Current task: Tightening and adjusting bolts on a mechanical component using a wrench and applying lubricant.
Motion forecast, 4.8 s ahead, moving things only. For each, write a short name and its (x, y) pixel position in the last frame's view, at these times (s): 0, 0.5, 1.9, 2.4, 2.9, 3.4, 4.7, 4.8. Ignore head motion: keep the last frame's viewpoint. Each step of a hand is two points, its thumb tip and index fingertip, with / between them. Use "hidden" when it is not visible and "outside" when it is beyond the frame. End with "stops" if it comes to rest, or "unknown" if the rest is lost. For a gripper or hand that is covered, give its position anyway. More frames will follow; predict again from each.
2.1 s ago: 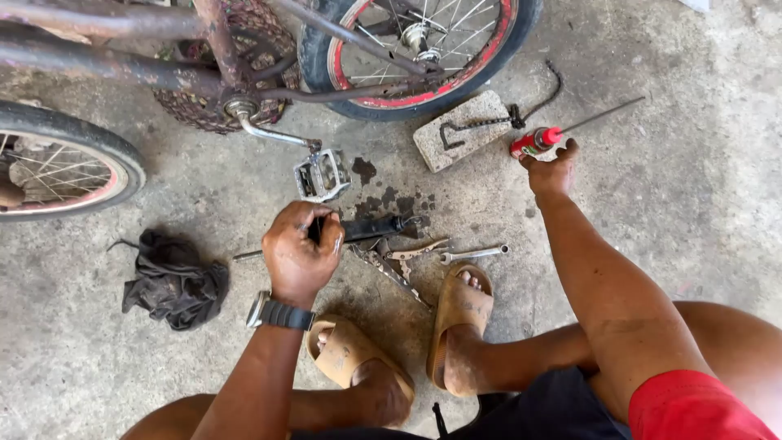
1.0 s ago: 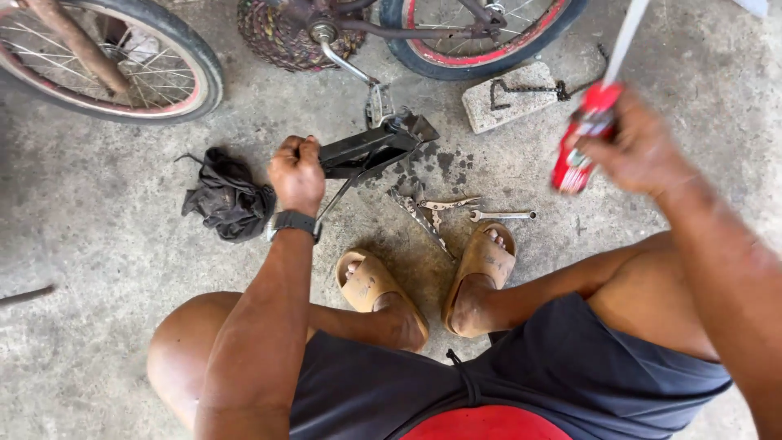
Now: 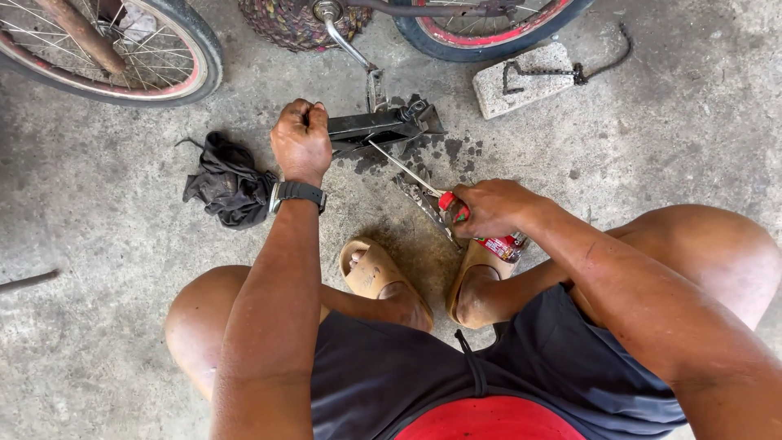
left hand: (315, 110)/(318, 123) (321, 109)/(322, 121) (326, 104)/(326, 118) (327, 105)/(327, 117) (327, 105)/(326, 117) (330, 101)/(331, 114) stops
right hand: (457, 230)/(458, 200) (443, 225)/(452, 197) (438, 224)/(448, 201) (437, 224)/(447, 200) (452, 225)/(460, 199) (462, 230)/(472, 207) (456, 225)/(467, 204) (455, 223)/(466, 202)

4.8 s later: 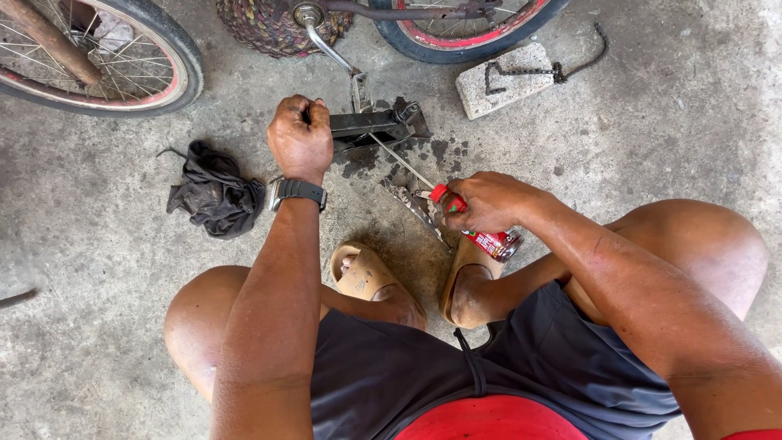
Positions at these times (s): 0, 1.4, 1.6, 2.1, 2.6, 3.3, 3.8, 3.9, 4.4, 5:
red oil can with long spout: (481, 229) (635, 92) (597, 111) (590, 107) (584, 116) stops
black metal scissor jack: (363, 126) (383, 123) (385, 118) (383, 114) (399, 118) (354, 134) (402, 156) (413, 163) (407, 164) (394, 158)
silver combination wrench: hidden (499, 202) (499, 202) (499, 202) (489, 203) (509, 201) (659, 71) (671, 34) (518, 111) (592, 114)
left hand: (314, 104)/(315, 117) (338, 99)/(332, 109) (330, 98)/(335, 107) (332, 99)/(335, 103) (362, 97)/(361, 107) (295, 130)/(302, 137) (365, 143)/(371, 149) (393, 152)/(389, 151) (392, 158)/(382, 164) (376, 153)/(368, 156)
right hand: (444, 222)/(453, 201) (609, 120)/(626, 82) (578, 126)/(601, 102) (573, 117)/(598, 108) (490, 213)/(493, 204) (537, 193)/(538, 190) (653, 90)/(655, 83) (645, 84)/(656, 49) (546, 102)/(542, 101) (620, 90)/(607, 92)

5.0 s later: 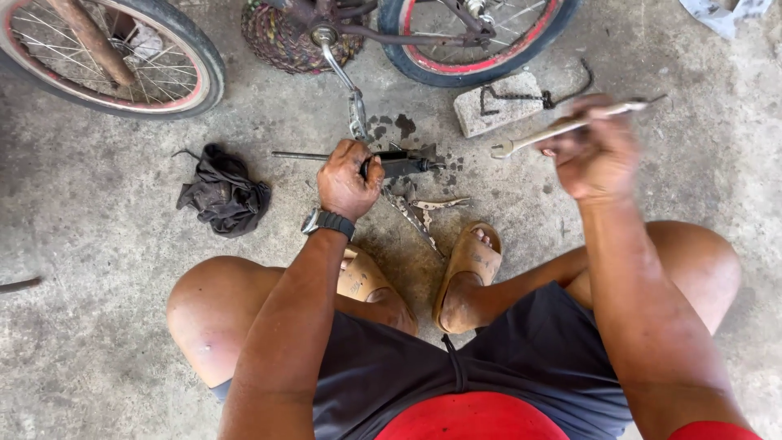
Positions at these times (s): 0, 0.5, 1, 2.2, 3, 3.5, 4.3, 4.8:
silver combination wrench: (568, 126) (528, 135) (512, 141) (482, 158) (504, 126) (517, 119) (480, 142) (471, 137)
left hand: (377, 158)/(370, 161) (388, 161)/(380, 164) (382, 161)/(375, 163) (376, 178)/(370, 182) (368, 171)/(362, 177) stops
right hand: (593, 107)/(582, 109) (536, 113)/(517, 132) (516, 125)/(504, 139) (472, 150)/(474, 159) (494, 112)/(488, 128) (492, 119)/(487, 123) (460, 145)/(462, 156) (454, 144)/(454, 155)

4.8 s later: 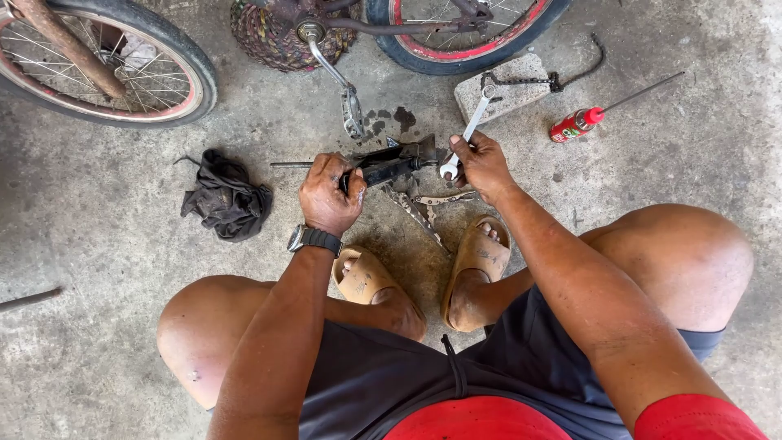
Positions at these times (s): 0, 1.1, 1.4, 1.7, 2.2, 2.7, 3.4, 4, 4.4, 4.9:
black metal scissor jack: (384, 167) (383, 165) (383, 167) (386, 171) (392, 174) (367, 158) (361, 156) (376, 158) (384, 158) (383, 154)
silver combination wrench: (469, 130) (472, 129) (474, 129) (470, 133) (464, 140) (445, 138) (447, 138) (431, 144) (418, 157) (492, 99)
left hand: (355, 169)/(351, 176) (355, 168)/(349, 174) (356, 170)/(351, 177) (359, 173)/(353, 178) (372, 168)/(365, 173) (330, 142)/(322, 144) (330, 139)/(324, 143) (343, 138)/(335, 141) (359, 135)/(349, 139) (356, 132)/(348, 136)
right hand: (451, 137)/(452, 148) (454, 142)/(458, 137) (456, 143)/(460, 139) (450, 149)/(455, 145) (443, 163)/(446, 157) (423, 160)/(426, 156) (416, 165)/(420, 161) (412, 172)/(412, 176) (423, 164)/(417, 178) (453, 114)/(445, 107)

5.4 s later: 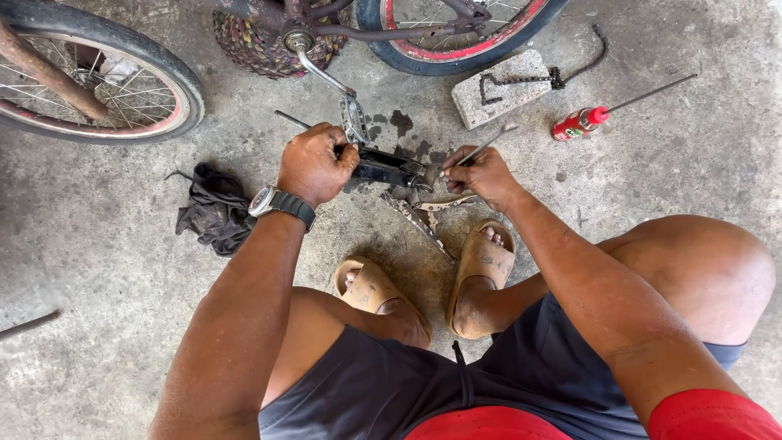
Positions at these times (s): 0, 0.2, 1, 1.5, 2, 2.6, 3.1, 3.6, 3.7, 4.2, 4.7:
black metal scissor jack: (381, 169) (381, 169) (380, 170) (381, 171) (389, 169) (374, 151) (386, 157) (396, 163) stops
silver combination wrench: (477, 150) (464, 149) (444, 161) (441, 170) (431, 164) (465, 145) (444, 148) (435, 171) (434, 173) (440, 169) (449, 175)
left hand: (350, 147)/(343, 153) (353, 147)/(344, 151) (353, 148)/(346, 153) (357, 148)/(348, 152) (360, 140)/(356, 145) (333, 136)/(332, 140) (355, 134)/(352, 140) (373, 134)/(366, 141) stops
right hand: (444, 173)/(444, 166) (444, 172)/(446, 167) (427, 179)/(426, 176) (426, 181)/(425, 188) (424, 187)/(426, 180) (449, 160)/(445, 170) (432, 159)/(439, 166) (430, 188)/(441, 182) (433, 185)/(444, 182) (438, 167)/(436, 190) (430, 178)/(441, 191)

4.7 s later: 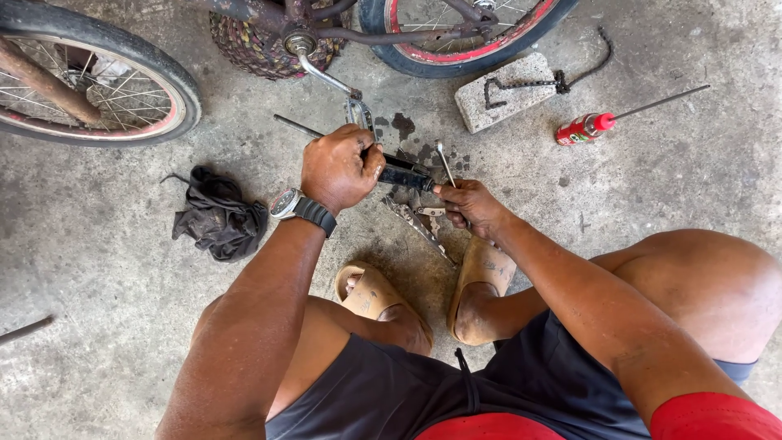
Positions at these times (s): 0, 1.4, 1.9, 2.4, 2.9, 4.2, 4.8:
silver combination wrench: (453, 182) (440, 185) (450, 191) (449, 181) (445, 178) (436, 190) (448, 182)

